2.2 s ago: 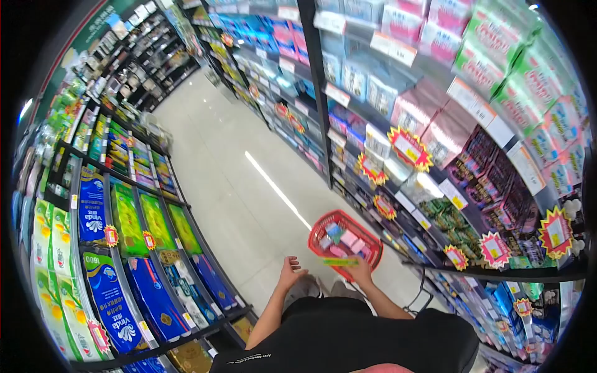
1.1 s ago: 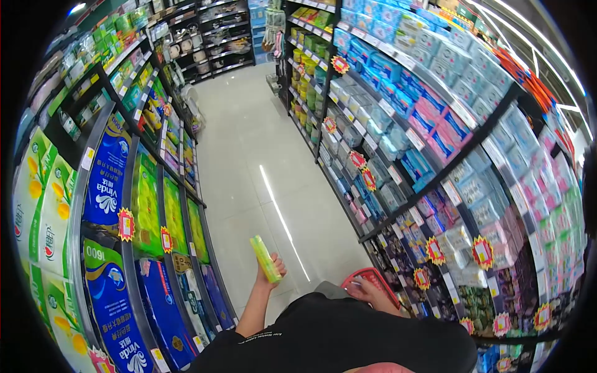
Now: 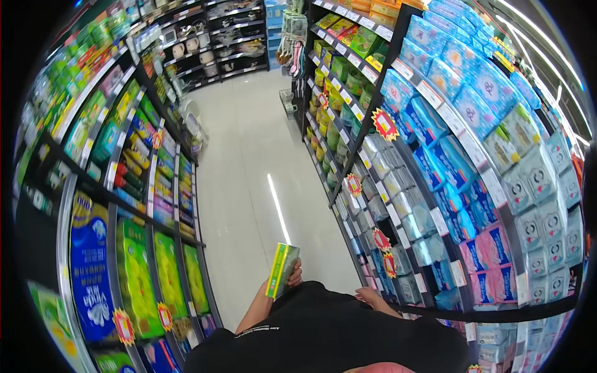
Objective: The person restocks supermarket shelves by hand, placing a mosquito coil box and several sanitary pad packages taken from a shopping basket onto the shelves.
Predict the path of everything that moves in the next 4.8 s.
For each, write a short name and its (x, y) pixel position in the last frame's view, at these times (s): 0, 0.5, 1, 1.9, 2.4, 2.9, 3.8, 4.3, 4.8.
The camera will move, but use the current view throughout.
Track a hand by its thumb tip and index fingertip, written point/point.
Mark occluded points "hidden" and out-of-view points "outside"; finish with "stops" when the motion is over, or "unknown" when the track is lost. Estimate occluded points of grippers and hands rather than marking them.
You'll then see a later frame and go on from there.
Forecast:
green and yellow mosquito coil box: (282, 270) (311, 192) (324, 123) (290, 88) (304, 55) (315, 37) (325, 18) (325, 16) (330, 19)
left hand: (287, 256)/(295, 270) (299, 183)/(311, 188) (314, 126)/(313, 126) (278, 85)/(279, 82) (293, 53)/(294, 56) (305, 35)/(305, 32) (319, 24)/(321, 16) (323, 21)/(322, 13) (330, 25)/(328, 13)
right hand: (355, 291)/(354, 292) (343, 213)/(340, 215) (334, 129)/(333, 123) (295, 88)/(297, 89) (309, 56)/(314, 56) (310, 42)/(318, 39) (321, 25)/(325, 21) (320, 26)/(326, 20) (300, 47)/(304, 43)

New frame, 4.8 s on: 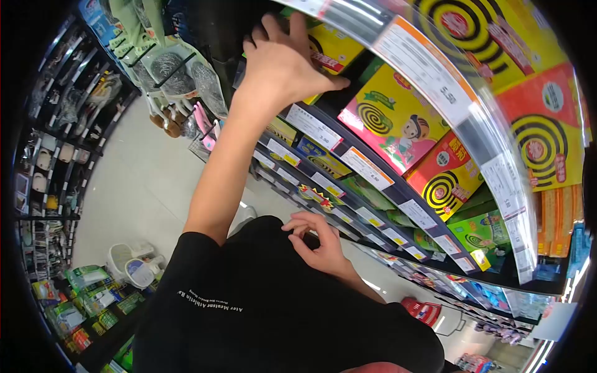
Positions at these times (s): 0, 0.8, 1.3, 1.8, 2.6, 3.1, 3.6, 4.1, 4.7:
green and yellow mosquito coil box: (322, 45) (310, 63) (313, 72) (303, 61) (303, 61) (303, 61) hidden hidden hidden
left hand: (333, 77)/(297, 14) (319, 78)/(300, 20) (332, 69)/(308, 29) (285, 169)/(284, 169) (325, 242)/(323, 239) (373, 320)/(371, 317) (403, 315)/(403, 312) (454, 319)/(453, 317) (461, 323)/(460, 320)
right hand: (293, 238)/(295, 215) (342, 238)/(342, 224) (340, 232)/(341, 219) (330, 268)/(330, 269) (312, 305)/(311, 304) (330, 331)/(326, 329) (347, 336)/(345, 334) (373, 352)/(370, 351) (415, 352)/(412, 351)

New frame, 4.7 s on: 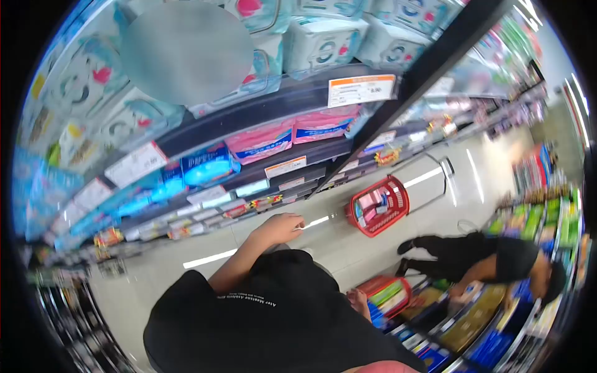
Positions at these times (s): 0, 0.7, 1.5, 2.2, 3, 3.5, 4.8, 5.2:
left hand: (301, 232)/(300, 227) (357, 191)/(355, 188) (410, 206)/(407, 208) (355, 223)/(354, 226) (393, 213)/(391, 215) (389, 203)/(387, 205) (410, 210)/(406, 211) (420, 202)/(416, 203)
right hand: (352, 288)/(351, 288) (382, 224)/(380, 227) (423, 232)/(421, 233) (424, 220)/(423, 221) (445, 211)/(443, 213) (439, 213)/(437, 215) (452, 214)/(449, 217) (459, 209)/(458, 216)

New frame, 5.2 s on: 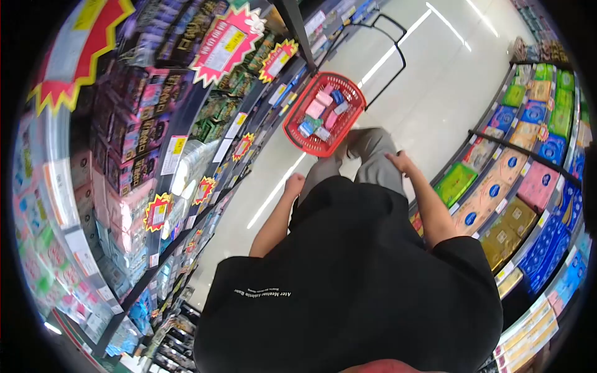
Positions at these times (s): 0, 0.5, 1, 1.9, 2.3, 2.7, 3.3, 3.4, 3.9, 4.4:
pink and white sanitary pad package: (316, 108) (316, 108) (322, 100) (339, 100) (389, 79) (366, 74) (213, 184) (236, 175) (305, 204) (451, 115)
left hand: (304, 178)/(303, 178) (322, 144)/(319, 146) (336, 104)/(331, 99) (340, 103)/(333, 101) (385, 95)/(381, 87) (393, 103)/(339, 77) (203, 225)/(195, 176) (218, 210)/(216, 169) (304, 215)/(284, 179) (363, 175)/(368, 162)
right hand: (384, 154)/(398, 153) (383, 142)/(401, 134) (384, 115)/(402, 102) (390, 125)/(404, 113) (399, 77)/(384, 76) (378, 101)/(371, 64) (317, 172)/(297, 154) (298, 182)/(275, 147) (307, 200)/(299, 164) (467, 150)/(451, 118)

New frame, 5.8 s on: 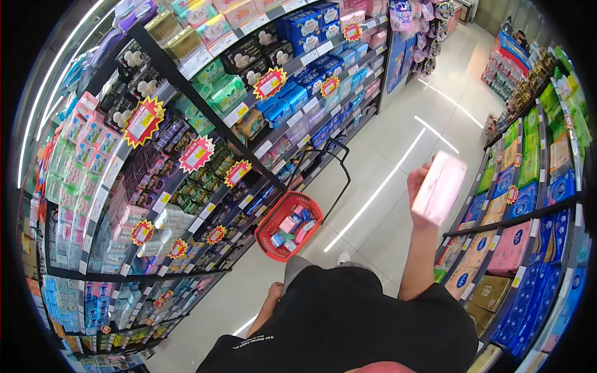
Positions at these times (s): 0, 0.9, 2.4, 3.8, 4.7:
pink and white sanitary pad package: (439, 189) (292, 194) (378, 73) outside hidden
left hand: (282, 285)/(284, 285) (277, 271)/(278, 272) (375, 71)/(369, 72) outside (389, 16)/(386, 11)
right hand: (448, 184)/(431, 162) (302, 202)/(301, 192) (385, 73)/(382, 73) (419, 49)/(417, 49) (408, 62)/(406, 66)

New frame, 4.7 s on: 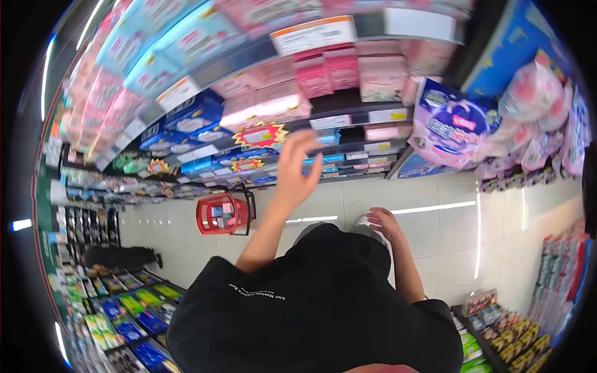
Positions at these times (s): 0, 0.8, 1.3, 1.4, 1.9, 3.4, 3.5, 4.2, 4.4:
blue sanitary pad package: (238, 214) (238, 214) (238, 214) (238, 214) (238, 214) (186, 226) (180, 228) (131, 237) (127, 231)
left hand: (318, 157)/(317, 142) (252, 292)/(254, 293) (212, 247)/(214, 247) (209, 251)/(211, 251) (203, 254)/(204, 255) (184, 233)/(185, 226) (179, 236)/(181, 229) (132, 240)/(133, 230) (128, 239)/(128, 229)
right hand: (375, 210)/(372, 209) (305, 248)/(309, 247) (286, 245)/(290, 246) (258, 238)/(264, 239) (223, 263)/(241, 255) (222, 273)/(234, 264) (217, 272)/(229, 263) (132, 240)/(133, 228) (130, 236)/(134, 225)

